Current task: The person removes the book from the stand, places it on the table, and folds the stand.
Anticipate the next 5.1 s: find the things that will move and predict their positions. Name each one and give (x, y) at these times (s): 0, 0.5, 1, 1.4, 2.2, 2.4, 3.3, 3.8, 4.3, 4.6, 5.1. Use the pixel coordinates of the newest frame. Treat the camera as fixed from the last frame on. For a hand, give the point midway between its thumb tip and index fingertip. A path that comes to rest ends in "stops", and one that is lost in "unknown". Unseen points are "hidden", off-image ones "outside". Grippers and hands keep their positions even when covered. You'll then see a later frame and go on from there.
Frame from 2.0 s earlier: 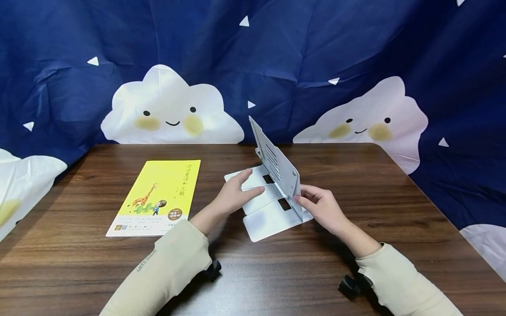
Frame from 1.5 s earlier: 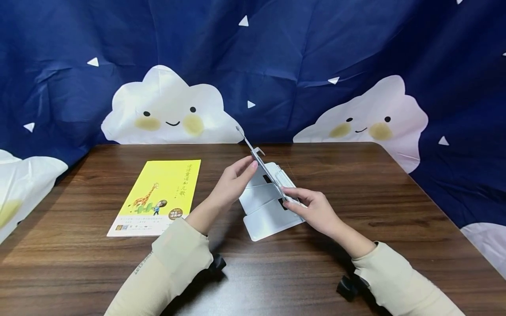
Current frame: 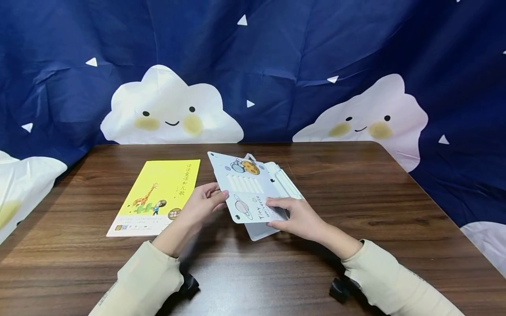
white folding book stand: (255, 191) (253, 195) (254, 197) (253, 199) stops
left hand: (235, 190) (230, 201) (228, 207) (225, 214) (224, 220) stops
right hand: (273, 213) (271, 218) (270, 219) (269, 222) (268, 224) (268, 224) (291, 196) (302, 203) (304, 204) (301, 205) (299, 207)

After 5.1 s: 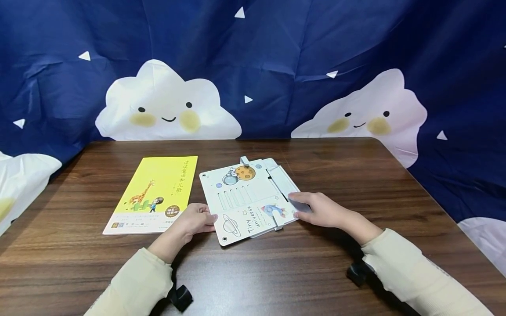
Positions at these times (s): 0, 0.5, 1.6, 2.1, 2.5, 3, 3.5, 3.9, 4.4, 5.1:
left hand: (224, 218) (223, 217) (219, 206) (221, 201) (222, 199) stops

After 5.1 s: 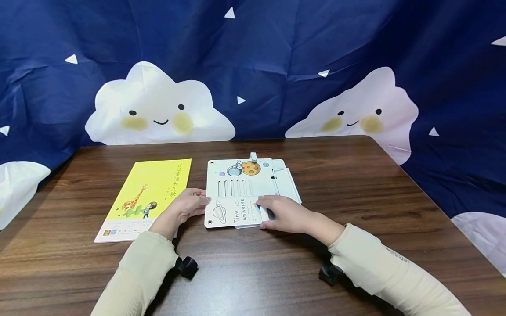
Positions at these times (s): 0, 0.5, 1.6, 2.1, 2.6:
right hand: (264, 214) (263, 214) (262, 159) (259, 156) (257, 157)

